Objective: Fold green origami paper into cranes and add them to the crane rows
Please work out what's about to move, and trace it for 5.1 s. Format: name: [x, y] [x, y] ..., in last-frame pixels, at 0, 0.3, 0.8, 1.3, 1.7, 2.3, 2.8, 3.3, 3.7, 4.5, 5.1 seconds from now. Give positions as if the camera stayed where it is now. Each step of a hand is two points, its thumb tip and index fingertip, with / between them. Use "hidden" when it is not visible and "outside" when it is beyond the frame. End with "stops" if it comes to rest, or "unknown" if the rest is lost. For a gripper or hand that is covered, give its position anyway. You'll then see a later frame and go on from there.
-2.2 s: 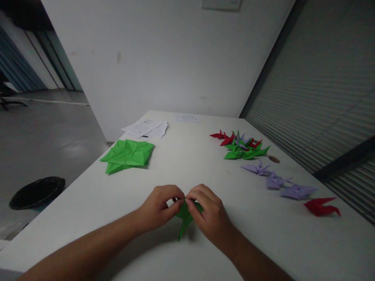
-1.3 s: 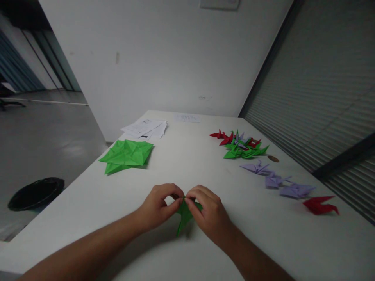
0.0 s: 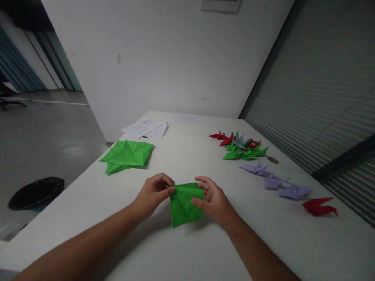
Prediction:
folded green origami paper: [186, 204] [187, 202] [189, 208] [189, 214] [189, 212] [187, 203] [185, 198] [183, 193] [185, 197] [181, 211] [184, 210]
left hand: [176, 189]/[170, 188] [178, 190]/[172, 186] [178, 202]/[178, 197] [176, 208]/[180, 205] [181, 205]/[179, 204] [178, 196]/[177, 197] [177, 192]/[176, 191] [178, 192]/[172, 186] [180, 206]/[176, 194] [182, 197]/[175, 193] [183, 203]/[179, 193]
right hand: [191, 199]/[194, 181] [191, 191]/[194, 184] [190, 189]/[191, 194] [191, 190]/[191, 194] [191, 189]/[191, 194] [192, 190]/[192, 197] [193, 189]/[197, 198] [192, 188]/[198, 200] [195, 184]/[199, 193] [187, 195]/[190, 199] [183, 200]/[185, 199]

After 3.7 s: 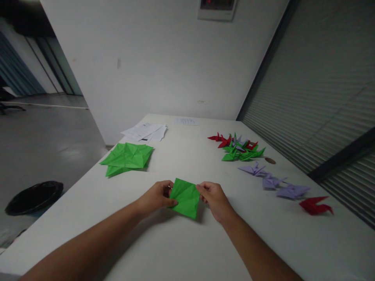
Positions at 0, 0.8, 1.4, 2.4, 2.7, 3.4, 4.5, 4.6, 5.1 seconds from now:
folded green origami paper: [185, 197] [181, 210] [185, 210] [180, 203] [182, 202] [185, 204] [187, 199] stops
left hand: [180, 205]/[176, 195] [182, 197]/[175, 194] [184, 203]/[179, 193] [180, 194]/[175, 186] [179, 192]/[174, 186] [173, 199]/[176, 196] [175, 205]/[185, 201] [175, 205]/[185, 201] [173, 205]/[187, 204]
right hand: [195, 184]/[198, 193] [187, 195]/[190, 199] [183, 200]/[185, 199] [188, 196]/[190, 199] [193, 195]/[192, 194] [198, 196]/[193, 196] [198, 206]/[191, 201] [198, 205]/[191, 201] [196, 202]/[191, 202]

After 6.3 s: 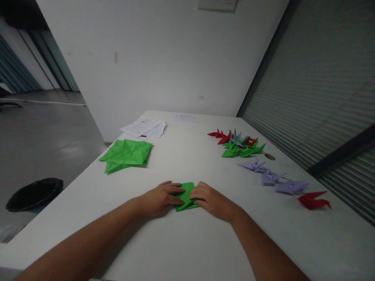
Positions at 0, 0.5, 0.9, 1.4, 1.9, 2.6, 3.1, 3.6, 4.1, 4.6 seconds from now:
left hand: [171, 204]/[184, 205] [174, 202]/[183, 208] [175, 207]/[179, 210] [176, 206]/[177, 209] [176, 210]/[181, 210] [180, 205]/[181, 205] [179, 201]/[177, 202] [177, 200]/[176, 200] [173, 199]/[183, 199] [176, 199]/[185, 201]
right hand: [192, 203]/[187, 204] [191, 194]/[188, 188] [191, 193]/[190, 192] [191, 193]/[190, 189] [192, 196]/[190, 192] [193, 200]/[193, 203] [193, 193]/[197, 196] [193, 193]/[198, 193] [194, 192]/[201, 192] [192, 188]/[200, 190]

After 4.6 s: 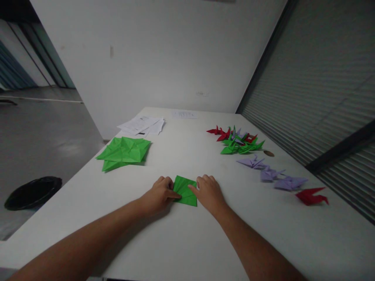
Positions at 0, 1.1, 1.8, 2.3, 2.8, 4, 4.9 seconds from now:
folded green origami paper: [185, 191] [188, 190] [189, 194] [189, 194] [188, 194] [190, 195] [191, 199]
left hand: [175, 197]/[183, 199] [176, 204]/[185, 197] [177, 207]/[186, 199] [177, 208]/[186, 198] [176, 208]/[185, 199] [186, 214]/[193, 195] [184, 211]/[189, 194]
right hand: [191, 186]/[198, 188] [193, 185]/[194, 179] [195, 187]/[190, 185] [194, 193]/[186, 191] [196, 197]/[187, 195] [202, 200]/[195, 204] [203, 204]/[191, 199]

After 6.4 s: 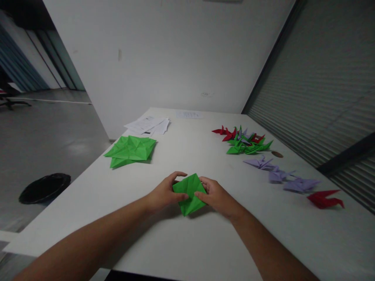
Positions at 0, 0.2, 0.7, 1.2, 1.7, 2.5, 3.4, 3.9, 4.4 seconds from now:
folded green origami paper: [190, 194] [191, 195] [193, 196] [198, 201] [197, 195] stops
left hand: [190, 198]/[187, 177] [187, 198]/[188, 180] [190, 197]/[189, 180] [187, 203]/[198, 201] [185, 208]/[195, 201] [185, 216]/[193, 206] [186, 214]/[195, 212] [185, 216]/[191, 212] [185, 218]/[196, 213]
right hand: [193, 194]/[192, 188] [195, 196]/[192, 183] [194, 195]/[192, 182] [202, 199]/[196, 182] [212, 200]/[197, 194] [203, 193]/[201, 195] [202, 192]/[205, 195] [203, 193]/[208, 194] [205, 191]/[201, 183]

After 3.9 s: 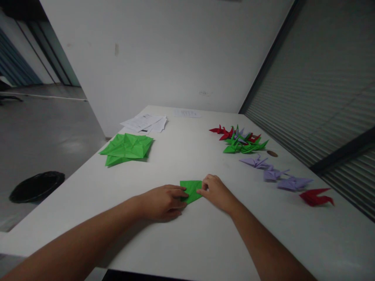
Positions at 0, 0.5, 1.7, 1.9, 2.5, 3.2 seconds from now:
left hand: [180, 214]/[186, 210] [180, 216]/[191, 211] [182, 210]/[188, 195] stops
right hand: [198, 191]/[203, 192] [200, 189]/[197, 181] [200, 184]/[198, 177] [197, 186]/[196, 182] [196, 192]/[187, 191] [199, 198]/[186, 195]

